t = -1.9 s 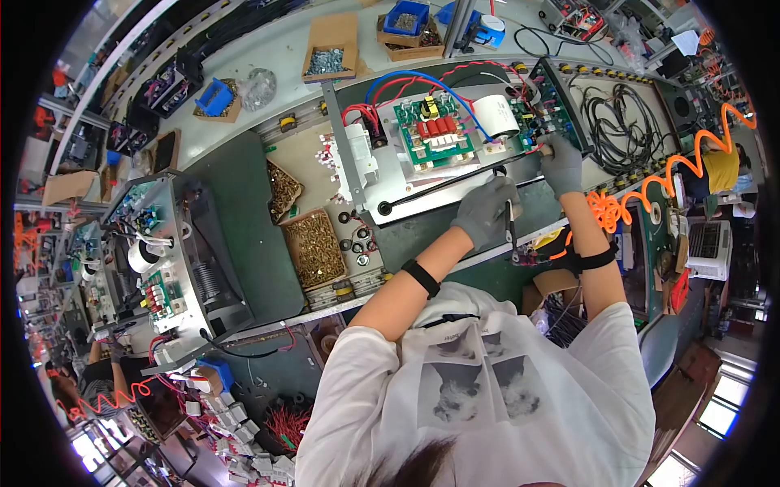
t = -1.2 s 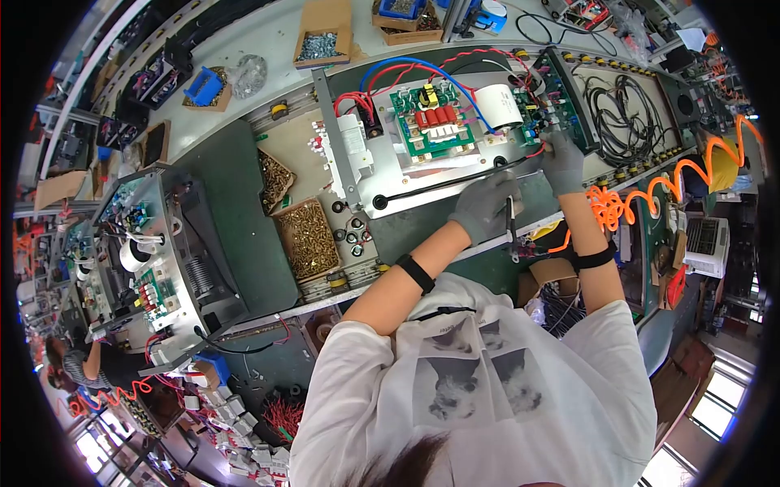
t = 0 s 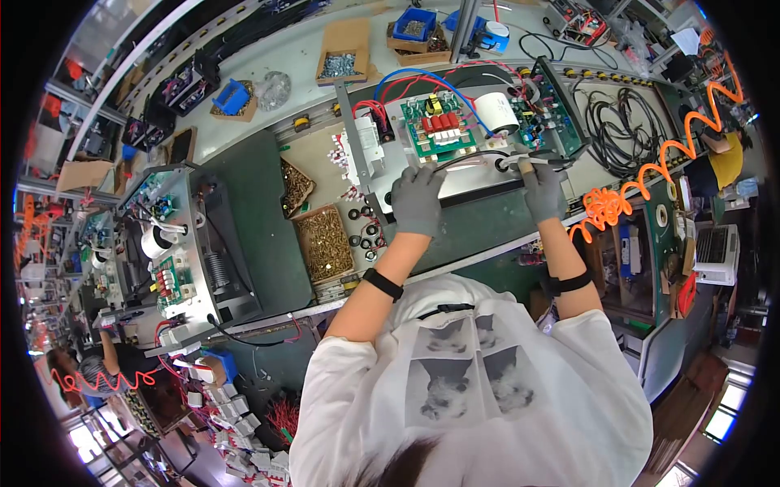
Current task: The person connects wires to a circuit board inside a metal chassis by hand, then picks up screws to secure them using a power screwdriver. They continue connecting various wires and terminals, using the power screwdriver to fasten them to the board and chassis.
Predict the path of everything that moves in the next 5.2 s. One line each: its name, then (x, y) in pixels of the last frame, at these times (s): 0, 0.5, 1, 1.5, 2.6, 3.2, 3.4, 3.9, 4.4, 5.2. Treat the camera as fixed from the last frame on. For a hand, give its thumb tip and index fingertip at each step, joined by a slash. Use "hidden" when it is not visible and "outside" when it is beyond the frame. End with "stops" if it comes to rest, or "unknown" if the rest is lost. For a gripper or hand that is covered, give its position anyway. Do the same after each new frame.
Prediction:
black cable with ring terminal: (469, 156) (449, 152) (435, 153) (462, 147) (455, 161) (455, 161) (455, 161) (455, 161) (455, 161) (457, 171)
white cable with black-sleeved terminal: (536, 161) (533, 153) (503, 139) (516, 138) (527, 141) stops
black plastic ring: hidden hidden hidden hidden hidden (291, 211) (244, 246) (470, 243) (536, 157) (516, 164)
left hand: (434, 190)/(444, 170) (506, 164)/(504, 152) (506, 156)/(498, 152) (517, 161)/(511, 157) (357, 216)/(355, 208) (291, 204)/(283, 214) (252, 233)/(247, 238) (465, 268)/(465, 229) (524, 170)/(525, 150) (412, 199)/(420, 177)
right hand: (522, 162)/(520, 158) (540, 151)/(536, 149) (507, 189)/(500, 195) (484, 175)/(481, 167) (466, 253)/(478, 220) (472, 247)/(476, 221) (464, 251)/(465, 242) (469, 252)/(463, 198) (566, 158)/(556, 140) (506, 176)/(508, 167)

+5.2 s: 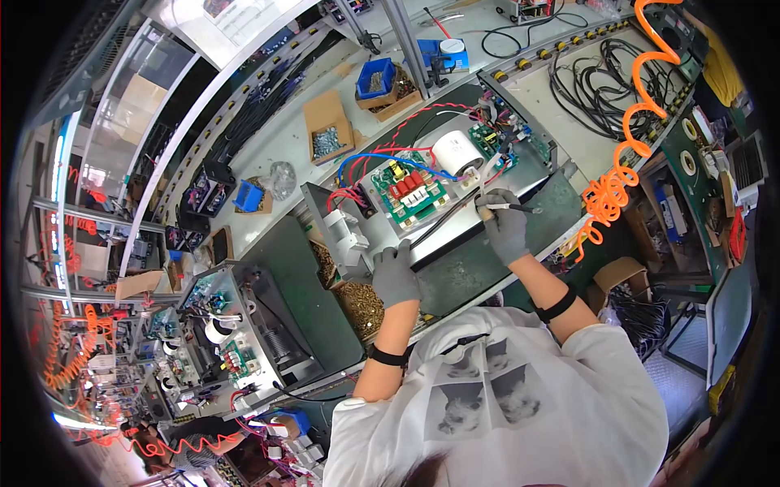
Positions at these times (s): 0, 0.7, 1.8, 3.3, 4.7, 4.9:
red power screwdriver: (555, 262) (555, 262) (568, 265) (544, 248) (544, 258) (563, 250)
black cable with ring terminal: (439, 222) (414, 238) (435, 215) stops
white cable with black-sleeved terminal: (487, 170) (467, 191) (431, 209) stops
left hand: (404, 261)/(405, 240) (459, 181)/(458, 175) (369, 314)/(362, 310) (341, 308)/(348, 304) (440, 262)/(459, 258) (405, 222)/(400, 211)
right hand: (485, 211)/(482, 202) (488, 203)/(491, 195) (563, 264)/(568, 257) (570, 217)/(547, 198) (591, 251)/(574, 221) (615, 236)/(595, 207)

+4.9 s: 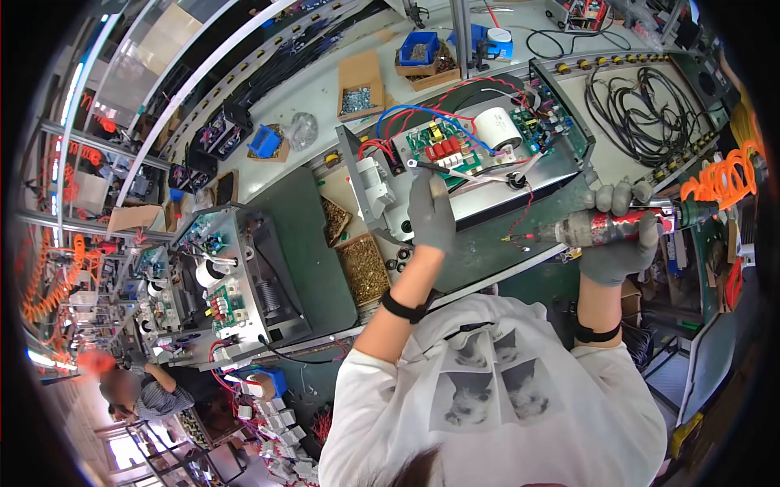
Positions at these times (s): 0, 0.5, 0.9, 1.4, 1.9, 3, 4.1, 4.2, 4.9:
red power screwdriver: (606, 228) (610, 220) (543, 157) (448, 124) (429, 124) (420, 118) (581, 188) (584, 189) (640, 207)
white cable with black-sleeved terminal: (461, 175) (478, 186) (470, 193) (470, 192) (471, 191) (457, 209) stops
left hand: (441, 182)/(435, 171) (467, 179)/(467, 172) (447, 191)/(442, 201) (450, 193)/(448, 202) (449, 191)/(446, 199) (442, 205)/(439, 203) (487, 205)/(501, 207) (492, 204)/(503, 206) (526, 141)/(519, 136)
right hand: (653, 224)/(639, 194) (644, 212)/(633, 184) (547, 144)/(541, 121) (421, 132)/(421, 111) (404, 144)/(402, 125) (399, 138)/(398, 121) (592, 179)/(593, 151) (598, 178)/(597, 151) (662, 195)/(659, 174)

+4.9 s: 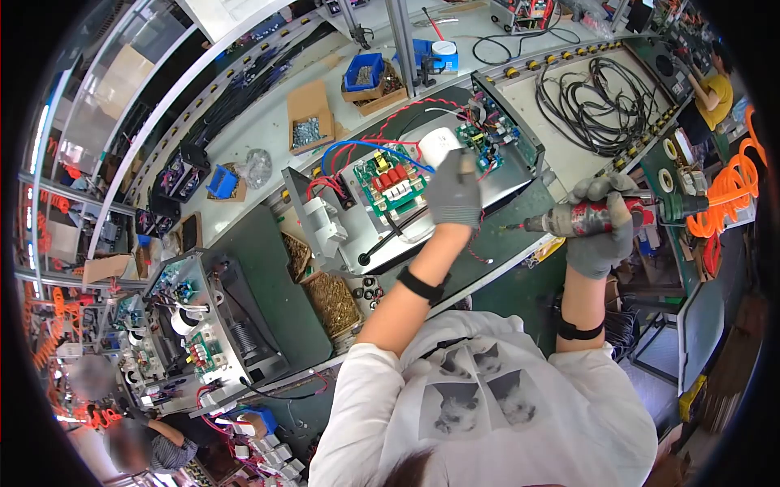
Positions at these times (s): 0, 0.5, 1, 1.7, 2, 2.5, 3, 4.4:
red power screwdriver: (594, 217) (511, 159) (441, 139) (410, 125) (496, 145) (610, 271) (549, 267) hidden
black cable with ring terminal: (409, 222) (389, 241) (393, 238) (393, 240) (406, 226) stops
thin red and black twisted wire: (475, 252) (475, 252) (475, 252) (475, 252) (475, 252) (481, 263) (450, 253) (437, 209)
left hand: (470, 161)/(464, 156) (423, 198)/(422, 208) (424, 196)/(423, 207) (428, 197)/(425, 211) (444, 228)/(434, 240) (462, 213)/(468, 215) (453, 303)/(455, 283) (411, 252)/(411, 242)
right hand: (617, 201)/(612, 179) (502, 142)/(503, 126) (414, 145)/(418, 130) (384, 144)/(387, 129) (463, 151)/(469, 129) (594, 262)/(603, 253) (539, 268)/(547, 257) (440, 258)/(412, 244)

